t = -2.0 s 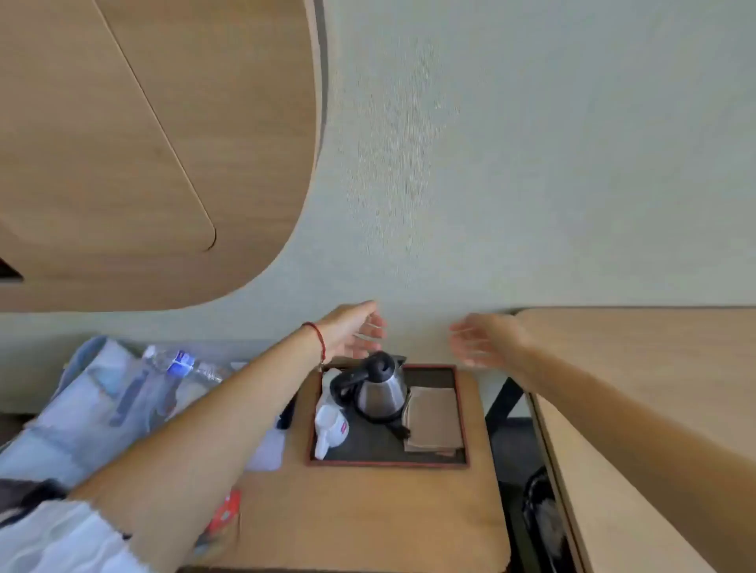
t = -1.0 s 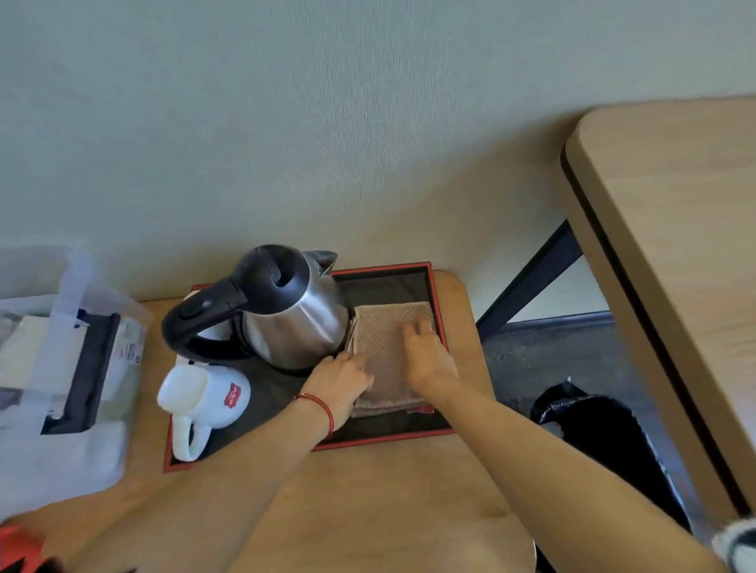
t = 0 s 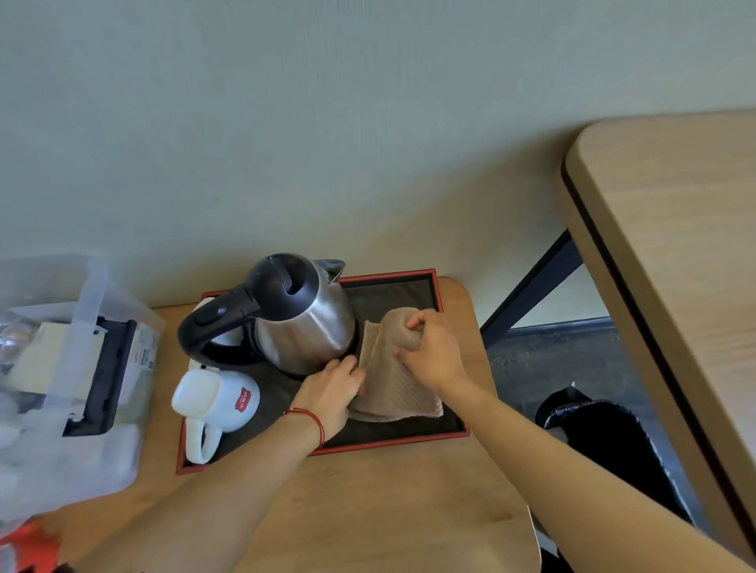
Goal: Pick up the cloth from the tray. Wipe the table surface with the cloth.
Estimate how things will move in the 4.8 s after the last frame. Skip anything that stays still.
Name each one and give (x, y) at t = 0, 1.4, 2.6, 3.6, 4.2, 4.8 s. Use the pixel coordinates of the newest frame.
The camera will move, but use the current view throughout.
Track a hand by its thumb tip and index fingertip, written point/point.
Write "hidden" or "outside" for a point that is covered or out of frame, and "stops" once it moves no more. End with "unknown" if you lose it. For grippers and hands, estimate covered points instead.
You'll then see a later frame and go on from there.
beige cloth: (395, 366) hidden hidden outside outside outside

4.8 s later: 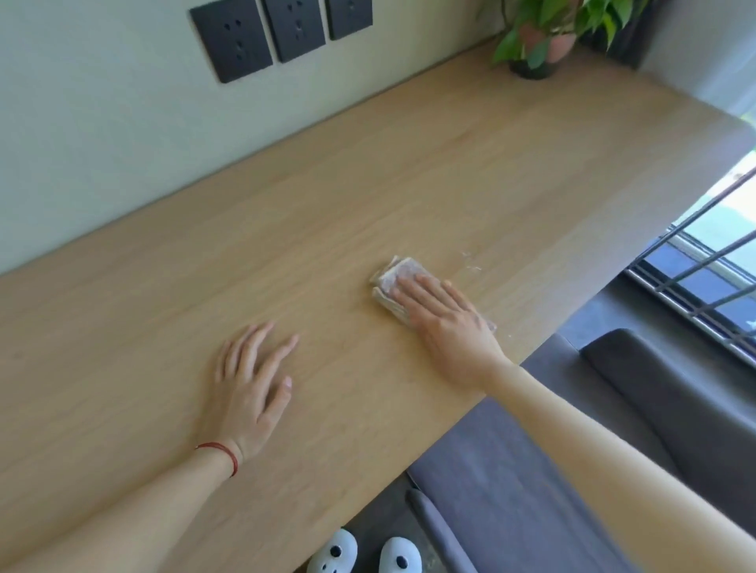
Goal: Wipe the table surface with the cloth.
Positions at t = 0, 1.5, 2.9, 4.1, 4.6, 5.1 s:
beige cloth: (416, 292) (315, 291) (463, 283) (357, 349) (315, 438) (326, 356)
left hand: (285, 373)/(294, 339) (277, 375)/(269, 348) (259, 376)/(246, 349) (241, 380)/(240, 350) (224, 406)/(231, 366) (230, 405)/(229, 375)
right hand: (422, 320)/(395, 287) (284, 316)/(273, 287) (429, 305)/(422, 273) (357, 391)/(335, 364) (307, 500)/(272, 468) (300, 388)/(283, 354)

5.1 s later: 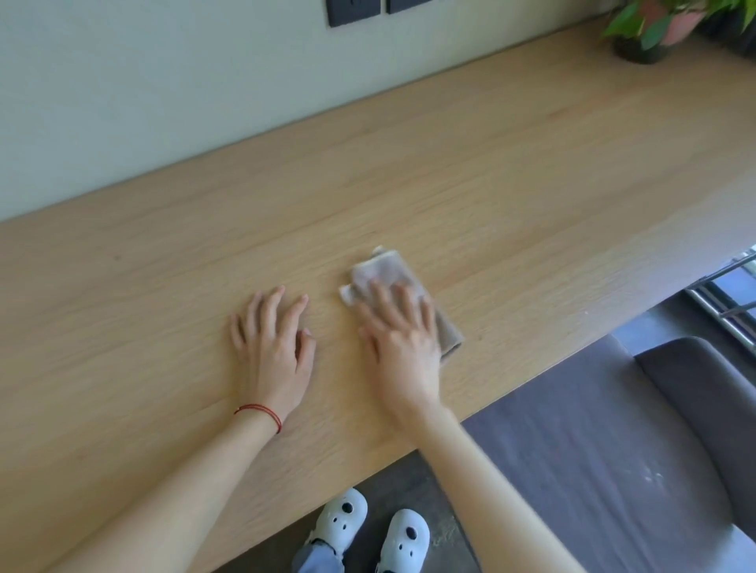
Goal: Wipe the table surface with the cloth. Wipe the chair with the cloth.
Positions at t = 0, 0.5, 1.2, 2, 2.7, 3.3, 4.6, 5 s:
beige cloth: (399, 301) (449, 286) (449, 325) (726, 568) (685, 493) (663, 493) (646, 506) (633, 512)
left hand: (302, 332)/(302, 306) (302, 329)/(302, 302) (329, 349)/(332, 327) (558, 572)/(556, 571) outside outside stops
right hand: (370, 327)/(358, 292) (432, 301)/(422, 283) (466, 334)/(455, 306) (719, 539)/(715, 527) (674, 483)/(682, 459) (661, 493)/(650, 461) (647, 511)/(624, 479) (635, 515)/(615, 489)

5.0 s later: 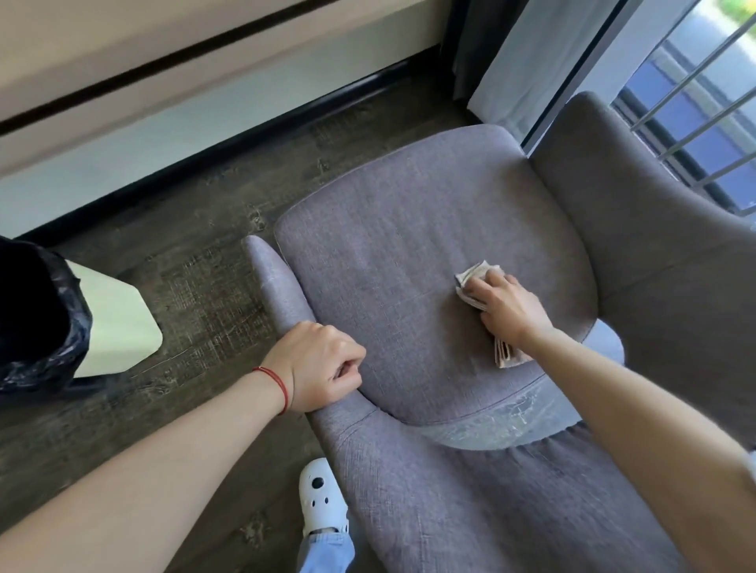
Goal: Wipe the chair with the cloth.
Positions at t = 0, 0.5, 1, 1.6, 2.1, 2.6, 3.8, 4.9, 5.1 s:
beige cloth: (489, 307) (517, 280) (543, 295) hidden outside outside outside outside outside
left hand: (353, 366)/(335, 370) (354, 365)/(336, 369) (387, 366)/(398, 376) outside outside outside outside outside outside
right hand: (490, 308)/(475, 287) (520, 275)/(513, 248) (539, 261)/(529, 235) unknown

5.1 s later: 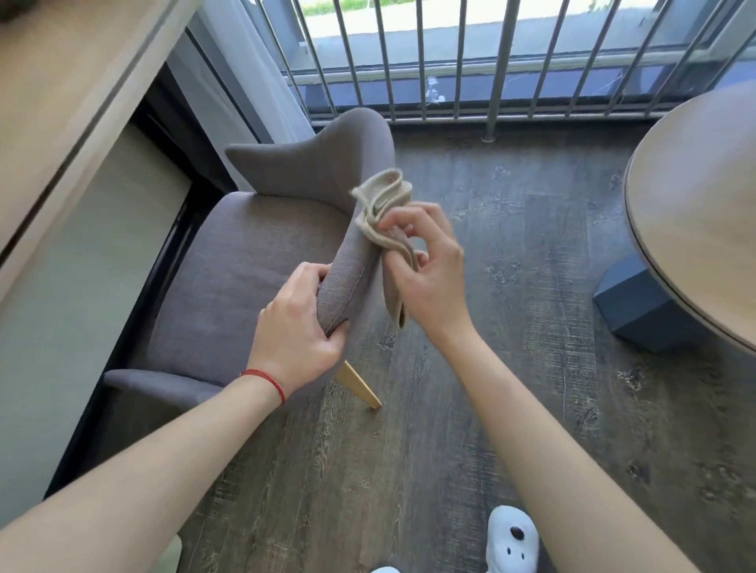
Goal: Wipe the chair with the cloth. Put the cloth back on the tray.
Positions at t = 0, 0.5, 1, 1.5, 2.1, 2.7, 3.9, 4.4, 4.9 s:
beige cloth: (389, 236) (394, 271) outside hidden hidden hidden hidden outside outside
left hand: (346, 319)/(336, 279) (352, 306)/(342, 285) outside unknown
right hand: (394, 250)/(380, 232) (398, 270)/(386, 244) outside unknown

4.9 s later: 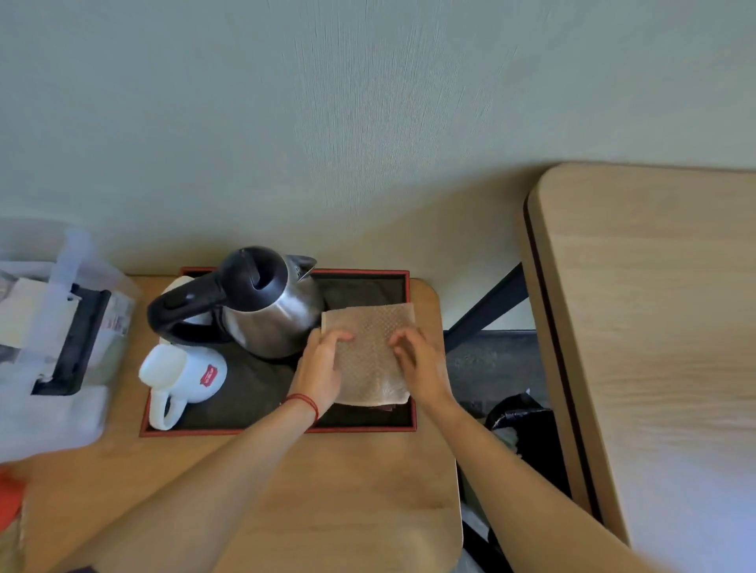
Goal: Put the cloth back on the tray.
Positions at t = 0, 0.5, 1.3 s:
beige cloth: (370, 353) (361, 340) (365, 343)
left hand: (335, 358)/(354, 335) (330, 354)/(337, 327) (332, 357)/(338, 315)
right hand: (395, 349)/(388, 338) (391, 351)/(384, 312) (405, 363)/(389, 322)

